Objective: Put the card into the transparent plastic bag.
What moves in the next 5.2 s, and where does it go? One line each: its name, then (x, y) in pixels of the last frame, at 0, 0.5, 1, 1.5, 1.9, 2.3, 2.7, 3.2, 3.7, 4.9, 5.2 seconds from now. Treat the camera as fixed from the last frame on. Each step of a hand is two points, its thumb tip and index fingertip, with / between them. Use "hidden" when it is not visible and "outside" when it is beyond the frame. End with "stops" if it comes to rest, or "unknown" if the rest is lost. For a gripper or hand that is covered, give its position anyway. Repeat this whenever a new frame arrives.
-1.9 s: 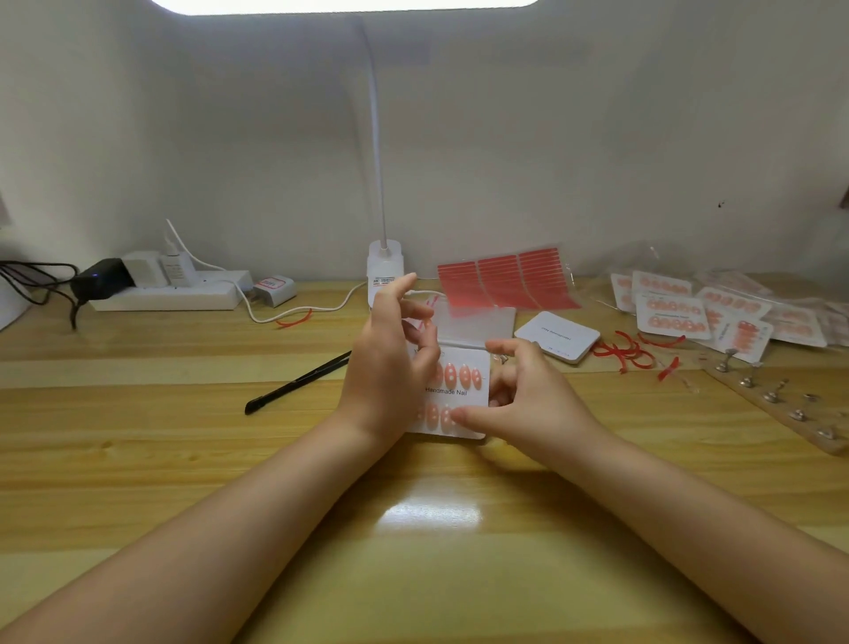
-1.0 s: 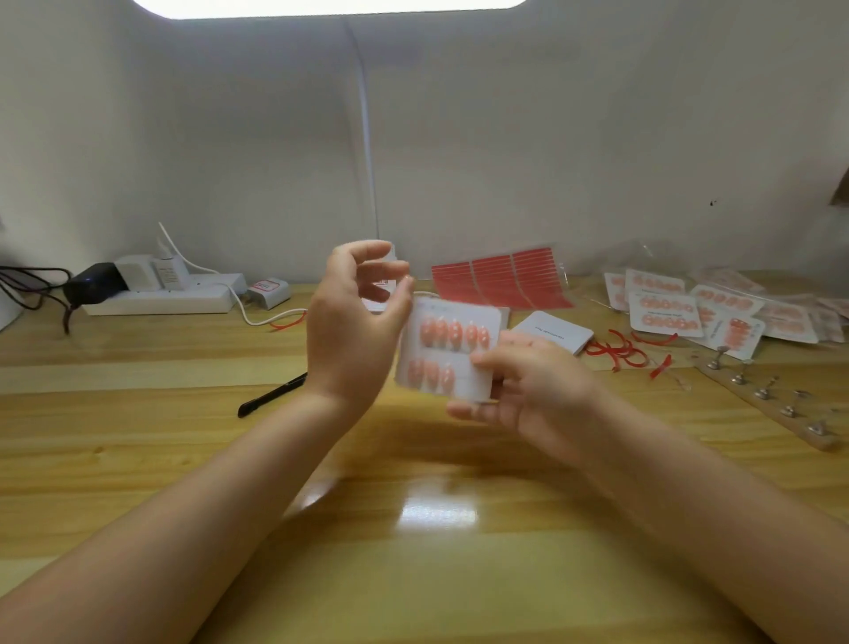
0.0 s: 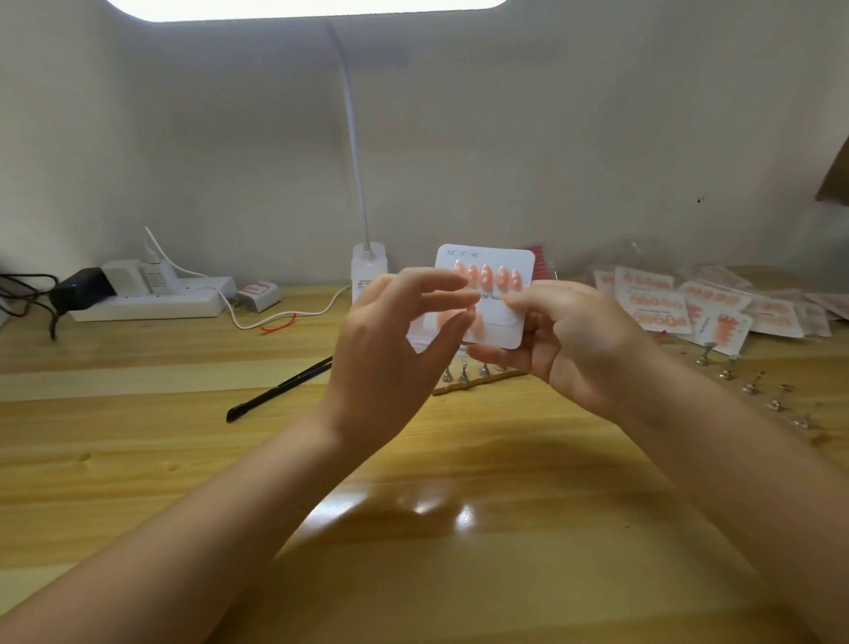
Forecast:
white card with pink press-on nails: (483, 296) (466, 399) (451, 445) (451, 445) (451, 445) (451, 445) (451, 445) (449, 389) (422, 419) stops
wooden nail stand with five metal pegs: (479, 378) (479, 378) (479, 378) (479, 378) (479, 378) (479, 378) (479, 378) (479, 378) (479, 378) (476, 327) (472, 346)
left hand: (468, 315)/(458, 279) (407, 349)/(405, 328) (415, 366)/(417, 364) (414, 366)/(419, 364) (415, 366)/(419, 358) (410, 351)/(410, 324) (410, 354)/(410, 328) (401, 325)/(392, 304) (404, 343)/(389, 305) stops
right hand: (500, 295)/(478, 297) (475, 394)/(466, 386) (476, 356)/(481, 349) (478, 358)/(481, 340) (481, 357)/(481, 318) (456, 406)/(469, 389) (456, 476)/(451, 400) (444, 431)/(463, 345) (481, 356)/(516, 334) (514, 346)/(529, 324) (508, 359)/(520, 341)

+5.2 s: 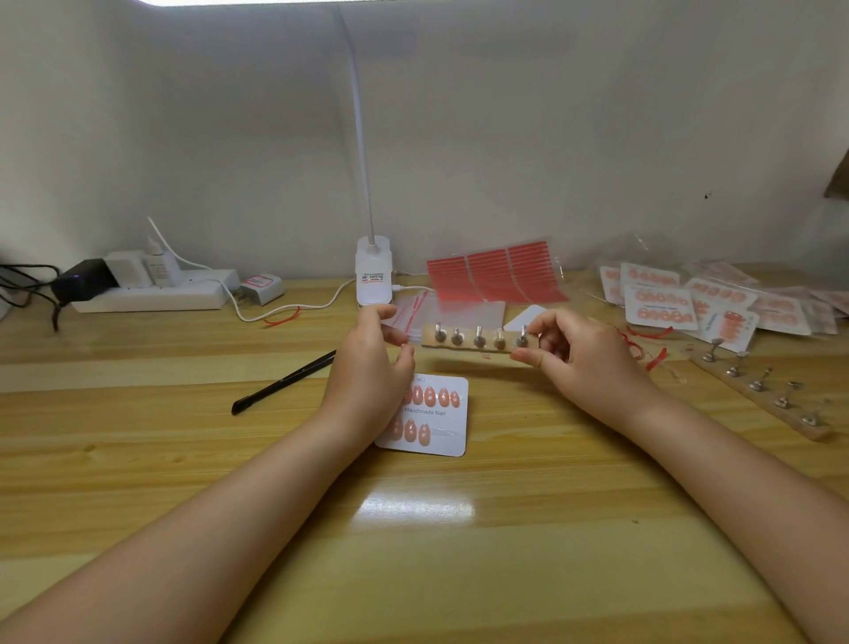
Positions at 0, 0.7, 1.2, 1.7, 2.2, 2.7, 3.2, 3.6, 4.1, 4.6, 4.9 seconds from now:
white card with pink press-on nails: (423, 414) (424, 394) (456, 322) (468, 294) (469, 297) (475, 281) (473, 294) (472, 308) (444, 374) (439, 421) (439, 421)
wooden nail stand with five metal pegs: (479, 340) (481, 367) (473, 369) stops
left hand: (408, 342)/(392, 300) (404, 316)/(391, 283) (391, 277)/(377, 251) (476, 310)/(466, 269) (473, 315)/(472, 278) (443, 285)/(412, 236) (454, 297)/(424, 260) (456, 314)/(424, 267) (423, 333)/(426, 344) (411, 333)/(405, 337) (431, 292)/(416, 302)
right hand: (514, 354)/(527, 336) (501, 341)/(516, 346) (486, 321)/(468, 335) (496, 288)/(476, 305) (501, 288)/(475, 305) (509, 280)/(489, 291) (490, 314)/(486, 318) (491, 323)/(481, 327) (463, 374)/(483, 398) (467, 382)/(507, 409) (464, 384)/(509, 408)

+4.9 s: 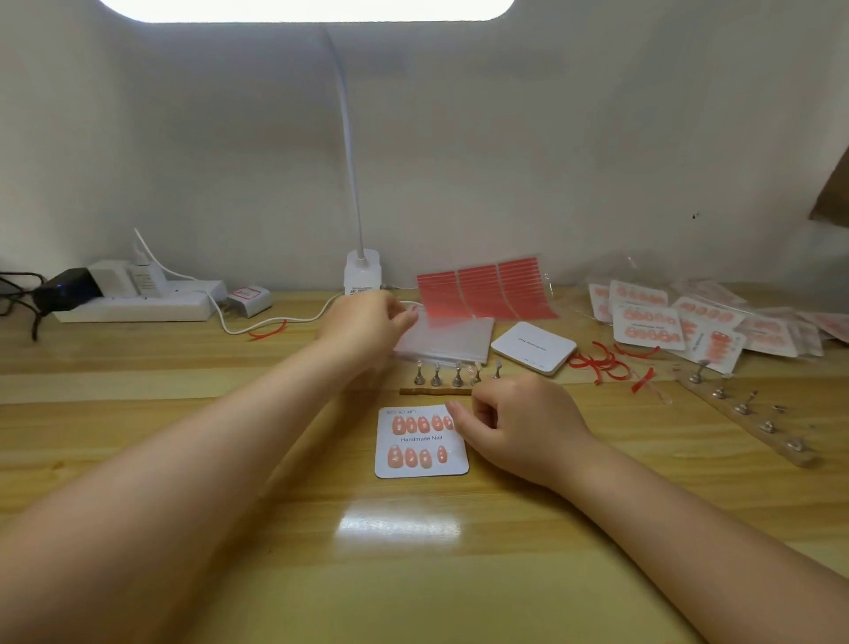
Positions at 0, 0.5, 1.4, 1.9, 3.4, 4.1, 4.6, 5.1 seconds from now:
white card with pink press-on nails: (422, 441) (422, 441) (422, 441) (422, 441) (423, 440) (425, 340) (440, 329) (431, 326)
transparent plastic bag: hidden hidden (447, 335) (436, 321) (507, 282) (524, 256) (529, 264) (527, 272)
left hand: (418, 308)/(404, 317) (441, 333)/(414, 330) (415, 331)/(419, 331) (418, 305)/(417, 324) (469, 484)/(432, 416) (406, 327)/(422, 325) (417, 332)/(429, 313) (409, 328)/(421, 308)
right hand: (448, 403)/(492, 428) (444, 405)/(486, 427) (441, 411)/(485, 430) (442, 409)/(483, 428) (489, 312)/(490, 327) (510, 289)/(498, 306) (495, 292)/(474, 306) (502, 287)/(495, 308)

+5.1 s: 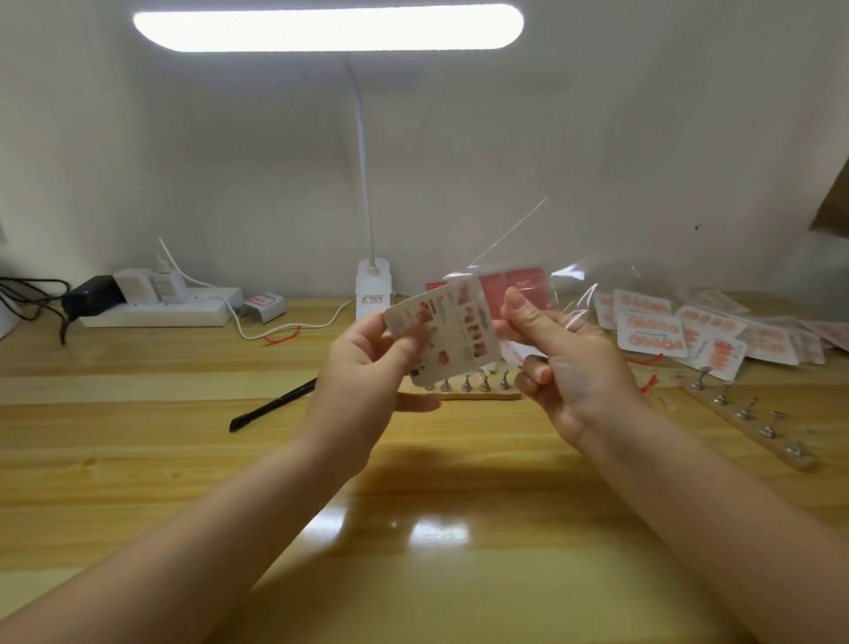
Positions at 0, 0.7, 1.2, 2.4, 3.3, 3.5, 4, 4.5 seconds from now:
white card with pink press-on nails: (442, 332) (461, 348) (465, 341) (460, 340) (464, 380) (466, 382) (469, 380) (478, 443)
transparent plastic bag: (533, 281) (521, 308) (501, 309) (483, 329) (459, 377) (460, 378) (459, 378) (470, 436)
left hand: (421, 334)/(432, 315) (443, 367)/(463, 350) (444, 360)/(460, 337) (436, 354)/(444, 342) (437, 345)/(446, 346) (439, 357)/(436, 361) (440, 362)/(439, 369) (419, 337)/(422, 365)
right hand: (510, 296)/(503, 316) (506, 290)/(503, 319) (498, 300)/(484, 322) (484, 300)/(449, 349) (461, 359)/(447, 352) (462, 357)/(449, 348) (459, 366)/(450, 360) (461, 373)/(463, 382)

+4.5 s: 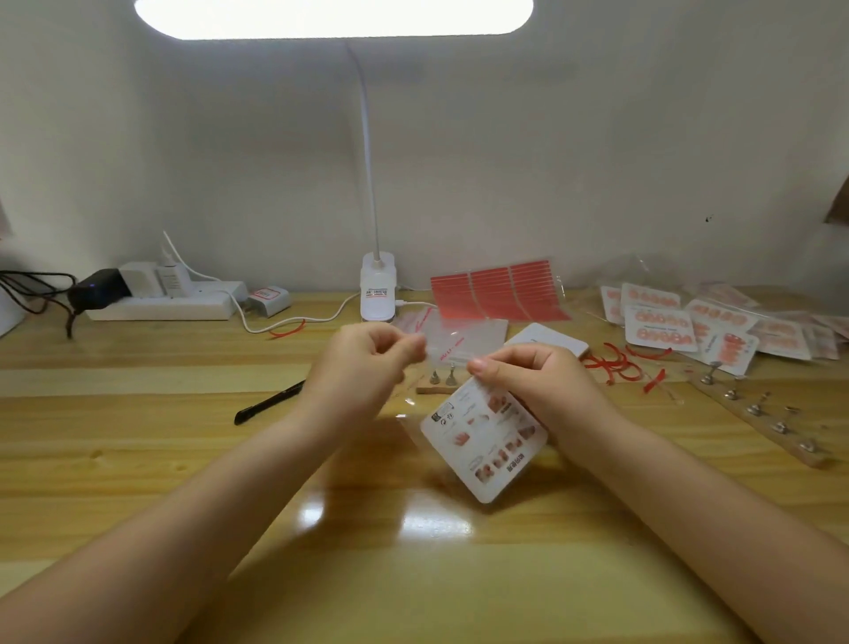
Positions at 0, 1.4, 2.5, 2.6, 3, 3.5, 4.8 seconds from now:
white card with pink press-on nails: (484, 437) (457, 474) (455, 483) (455, 483) (451, 464) (468, 432) (442, 476)
transparent plastic bag: (476, 430) (450, 469) (451, 478) (452, 477) (446, 457) (465, 430) (439, 471)
thin adhesive backing strip: hidden hidden hidden hidden (412, 375) (428, 382) (441, 358)
left hand: (424, 330)/(427, 358) (429, 360)/(434, 370) (431, 383)/(424, 368) (433, 380)/(421, 364) (396, 344)/(364, 335) (403, 372)/(382, 344) (403, 348)/(368, 328)
right hand: (467, 366)/(469, 375) (451, 398)/(441, 391) (447, 407)/(432, 401) (446, 405)/(433, 398) (454, 396)/(447, 392) (473, 379)/(472, 372) (447, 396)/(465, 355)

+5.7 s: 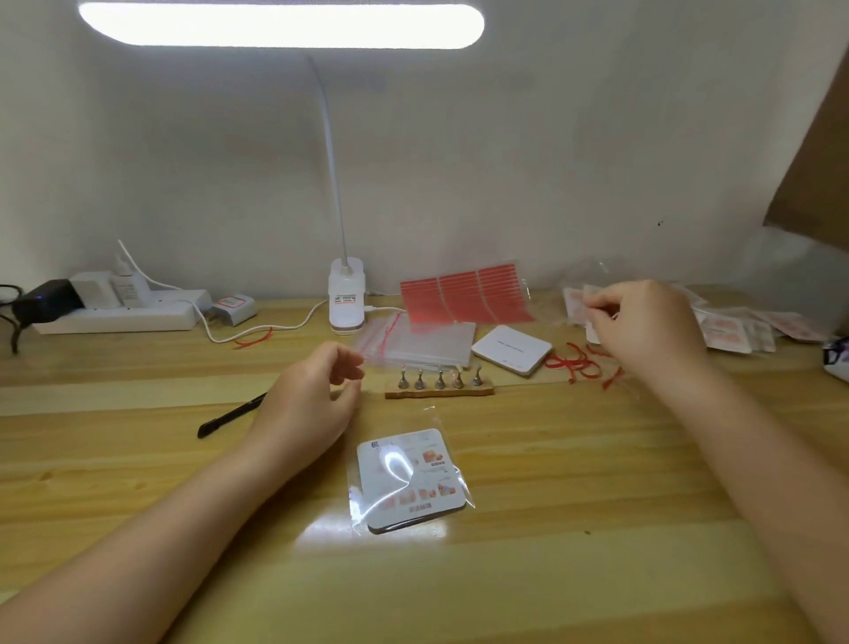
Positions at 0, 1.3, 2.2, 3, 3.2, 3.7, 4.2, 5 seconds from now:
white card with pink press-on nails: (411, 479) (414, 471) (422, 393) (425, 396) (426, 395) (425, 383) (418, 394) (432, 367)
transparent plastic bag: (410, 475) (413, 466) (423, 382) (425, 387) (427, 387) (425, 376) (419, 387) (432, 362)
left hand: (358, 379)/(364, 361) (431, 472)/(386, 374) (388, 321)/(356, 275) (383, 322)/(349, 231) (379, 326)/(353, 233) (367, 316)/(350, 237) (423, 375)/(403, 283) (374, 329)/(368, 286)
right hand: (596, 309)/(586, 311) (414, 419)/(429, 428) (460, 321)/(457, 331) (483, 337)/(470, 333) (489, 335)/(469, 335) (472, 331)/(464, 300) (439, 338)/(442, 273) (458, 334)/(471, 275)

